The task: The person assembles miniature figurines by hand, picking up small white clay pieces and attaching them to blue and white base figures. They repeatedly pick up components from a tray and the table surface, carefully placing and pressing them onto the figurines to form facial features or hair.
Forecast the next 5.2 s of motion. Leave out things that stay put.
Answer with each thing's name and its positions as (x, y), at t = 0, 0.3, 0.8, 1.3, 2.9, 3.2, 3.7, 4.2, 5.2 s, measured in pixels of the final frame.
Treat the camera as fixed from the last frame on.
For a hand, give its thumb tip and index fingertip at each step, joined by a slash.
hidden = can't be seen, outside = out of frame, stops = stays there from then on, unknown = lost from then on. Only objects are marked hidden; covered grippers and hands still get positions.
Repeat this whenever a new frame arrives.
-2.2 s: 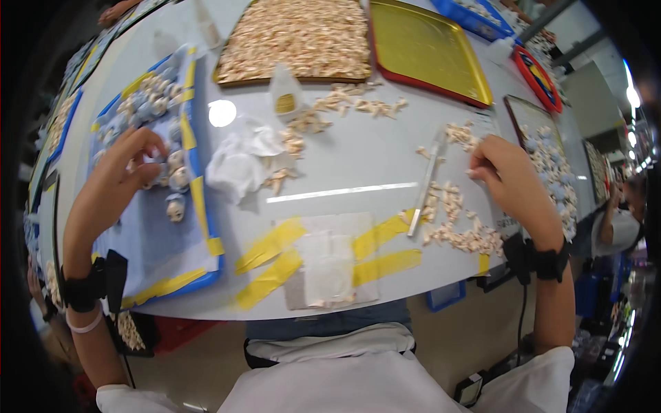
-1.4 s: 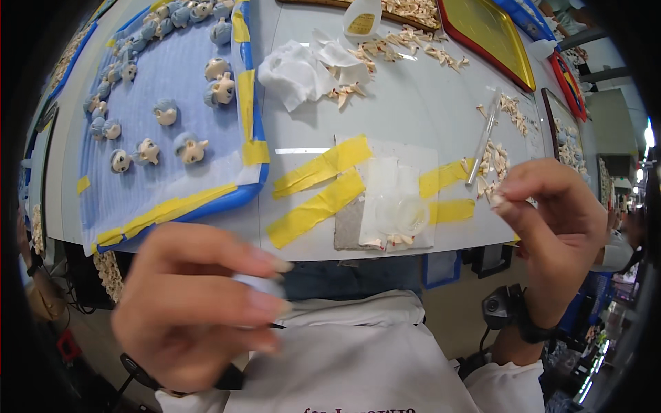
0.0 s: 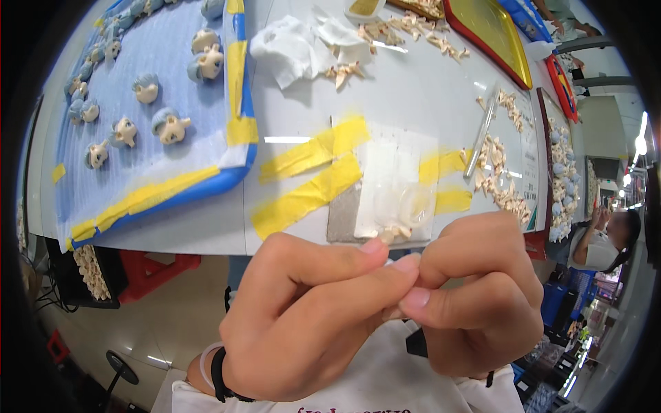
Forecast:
blue-haired doll head: (349, 292) (339, 293) (329, 293) (293, 281) (351, 279) (365, 290) (400, 302) (571, 181) hidden
blue-haired doll head: (96, 155) (96, 155) (96, 155) (96, 155) (96, 155) (96, 155) (96, 155) (91, 159) (308, 278)
small cream doll ear: (378, 300) (362, 294) (346, 294) (299, 289) (321, 277) (338, 295) hidden hidden hidden
small cream doll ear: hidden hidden hidden hidden (418, 211) (390, 284) (420, 298) hidden hidden
left hand: (379, 305)/(390, 274) (370, 303)/(359, 261) (351, 303)/(346, 261) (325, 312)/(304, 248) (386, 339)/(343, 250) (393, 349)/(346, 250) (400, 316)/(398, 280) (87, 163)/(78, 121) (333, 313)/(315, 258)
right hand: (395, 288)/(419, 294) (443, 61)/(442, 40) (505, 121)/(511, 112) (529, 87)/(526, 75) (441, 226)/(449, 217) (396, 286)/(415, 285) (392, 333)/(406, 284) (568, 186)/(572, 171) (564, 195)/(559, 190)

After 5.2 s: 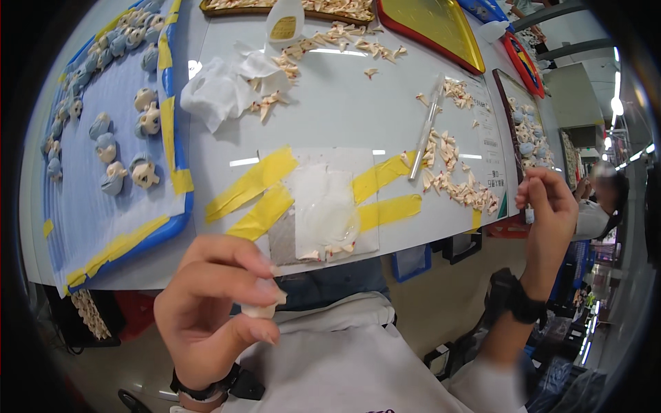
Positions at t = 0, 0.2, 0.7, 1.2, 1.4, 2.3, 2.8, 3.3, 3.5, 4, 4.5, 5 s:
blue-haired doll head: (260, 303) (283, 295) (284, 301) (306, 295) (316, 294) (334, 313) (275, 307) (302, 315) (301, 320) (301, 305) (309, 300) (329, 313)
small cream doll ear: hidden hidden (411, 218) (342, 235) (358, 262) (333, 314) (269, 311) (271, 321) (272, 324) (264, 302) hidden hidden
small cream doll ear: hidden hidden hidden hidden hidden hidden hidden hidden (426, 196) (361, 224) (346, 297) (350, 312)
left hand: (281, 333)/(253, 287) (310, 330)/(273, 267) (317, 343)/(276, 282) (311, 336)/(293, 267) (321, 334)/(298, 264) (339, 336)/(298, 278) (296, 328)/(255, 275) (311, 342)/(289, 305) (313, 356)/(295, 315) (313, 349)/(284, 281) (329, 356)/(285, 260) (349, 335)/(318, 295)
right hand: (531, 176)/(526, 172) (486, 229)/(494, 211) (408, 225)/(428, 205) (366, 216)/(365, 207) (360, 251)/(370, 244) (388, 239)/(385, 230) (412, 91)/(420, 84) (453, 243)/(463, 217) (422, 210)/(442, 185) (383, 227)/(382, 220) (350, 300)/(361, 281) (334, 364)/(346, 282)

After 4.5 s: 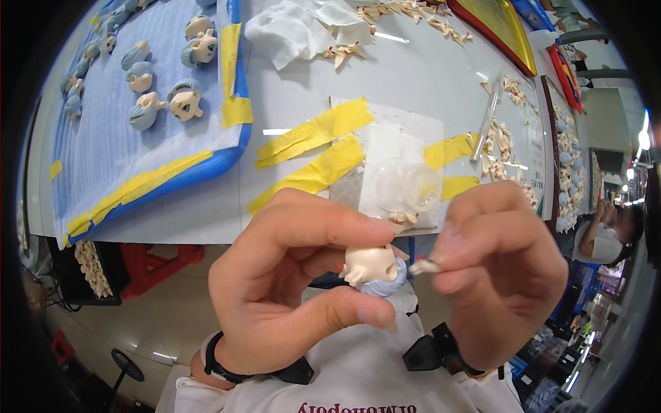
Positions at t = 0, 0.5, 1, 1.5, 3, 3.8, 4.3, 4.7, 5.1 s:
blue-haired doll head: (374, 269) (396, 289) (576, 169) hidden hidden hidden hidden hidden hidden
blue-haired doll head: (146, 110) (146, 110) (146, 110) (140, 70) hidden hidden hidden hidden hidden
blue-haired doll head: (186, 100) (186, 100) (186, 100) (186, 100) (170, 113) (315, 290) (354, 276) (380, 282) (390, 302)
small cream doll ear: (424, 267) (422, 286) hidden hidden hidden hidden hidden hidden hidden
small cream doll ear: hidden hidden hidden hidden hidden (425, 186) (477, 267) (451, 314) (407, 309)
left hand: (409, 334)/(360, 218) (410, 313)/(397, 262) (123, 111)/(128, 70) (100, 131)/(107, 108) (170, 138)/(182, 109) (353, 349)/(309, 258) (373, 338)/(347, 252) (398, 327)/(386, 255) (384, 318)/(388, 277)
right hand: (426, 271)/(447, 250) (401, 346)/(434, 248) (575, 174)/(577, 161) (531, 131)/(533, 122) (543, 209)/(556, 202) (456, 175)/(457, 162) (481, 268)/(502, 245) (452, 325)/(476, 284) (422, 286)/(439, 297)

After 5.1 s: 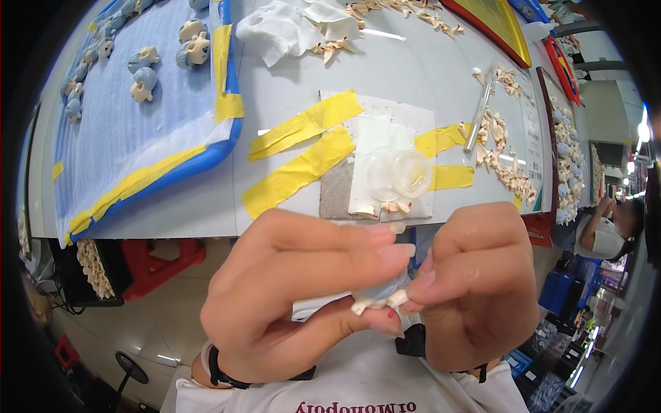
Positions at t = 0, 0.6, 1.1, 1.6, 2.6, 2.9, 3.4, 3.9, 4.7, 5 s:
blue-haired doll head: (380, 292) (347, 273) (307, 246) (339, 257) (336, 255) (350, 272) (358, 284) (394, 288) (379, 298) (375, 306)
small cream doll ear: (398, 299) (368, 273) (310, 257) (345, 263) hidden hidden hidden hidden hidden hidden
small cream doll ear: hidden hidden hidden (510, 149) (435, 180) (380, 262) (387, 266) (390, 274) (395, 287) hidden
left hand: (376, 309)/(375, 265) (359, 281)/(341, 234) (328, 274)/(300, 202) (349, 282)/(323, 209) (372, 322)/(329, 216) (374, 343)/(336, 227) (378, 319)/(351, 237) (375, 296)/(372, 276) (396, 354)/(360, 274) (402, 367)/(362, 280)
right hand: (413, 276)/(429, 286) (444, 217)/(464, 195) (385, 28)/(380, 16) (517, 153)/(527, 135) (446, 198)/(463, 184) (388, 270)/(412, 252) (390, 291)/(405, 256) (404, 327)/(412, 247) (428, 290)/(401, 240) (418, 285)/(396, 247)

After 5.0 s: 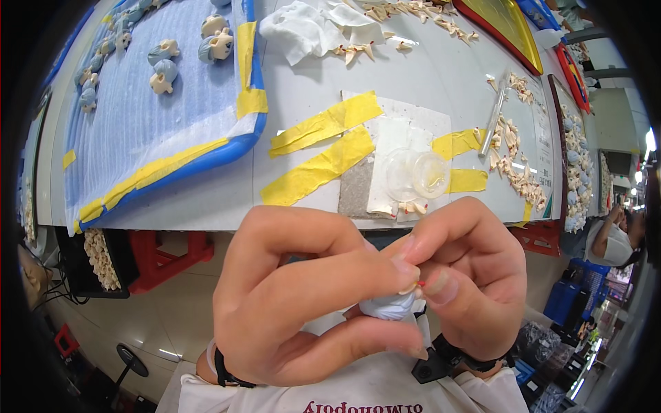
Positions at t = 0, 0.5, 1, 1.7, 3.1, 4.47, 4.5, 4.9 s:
blue-haired doll head: (393, 301) (395, 309) (491, 243) hidden hidden hidden hidden hidden
blue-haired doll head: (163, 76) (163, 76) (163, 76) hidden (328, 262) (339, 237) (338, 239) (354, 264)
small cream doll ear: hidden hidden hidden hidden (483, 205) (430, 171) (433, 169) (394, 285)
left hand: (417, 363)/(384, 273) (414, 369)/(386, 291) (403, 334)/(342, 243) (161, 136)/(177, 101) (355, 305)/(329, 230) (373, 309)/(348, 207) (372, 313)/(347, 207) (375, 324)/(352, 239)
right hand: (439, 278)/(416, 243) (438, 289)/(422, 268) (520, 238)/(511, 195) (560, 128)/(558, 111) (504, 206)/(500, 192) (459, 166)/(465, 154) (457, 171)/(467, 159) (419, 260)/(429, 264)

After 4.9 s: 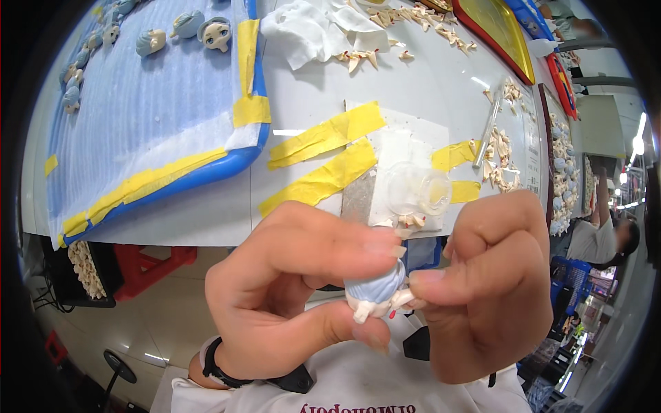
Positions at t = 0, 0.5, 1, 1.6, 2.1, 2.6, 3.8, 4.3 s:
blue-haired doll head: (375, 291) (350, 286) (287, 220) (325, 287) (342, 326) (341, 307) hidden (573, 176)
small cream doll ear: (402, 300) (385, 297) (313, 269) (344, 314) (319, 324) hidden hidden hidden
small cream doll ear: hidden hidden (422, 70) (511, 219) (445, 195) (446, 198) hidden hidden
left hand: (387, 341)/(363, 260) (369, 313)/(340, 266) (319, 283)/(292, 200) (352, 319)/(319, 262) (374, 361)/(334, 301) (367, 357)/(336, 278) (405, 319)/(415, 284) (132, 137)/(142, 78)
right hand: (423, 275)/(437, 282) (496, 206)/(527, 195) (433, 67)/(438, 58) (509, 219)/(519, 206) (468, 195)/(483, 190) (471, 200)/(489, 195) (397, 336)/(410, 245) (574, 180)/(577, 164)

